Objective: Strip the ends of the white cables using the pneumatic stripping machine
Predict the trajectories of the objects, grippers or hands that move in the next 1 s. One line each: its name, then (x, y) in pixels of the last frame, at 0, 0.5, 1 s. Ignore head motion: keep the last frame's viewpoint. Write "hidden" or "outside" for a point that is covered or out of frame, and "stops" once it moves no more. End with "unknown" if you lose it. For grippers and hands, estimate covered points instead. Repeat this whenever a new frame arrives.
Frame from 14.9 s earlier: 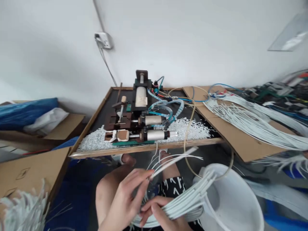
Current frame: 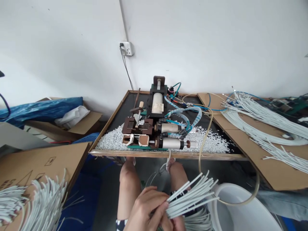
white cable: (177, 192) (153, 180) (134, 171)

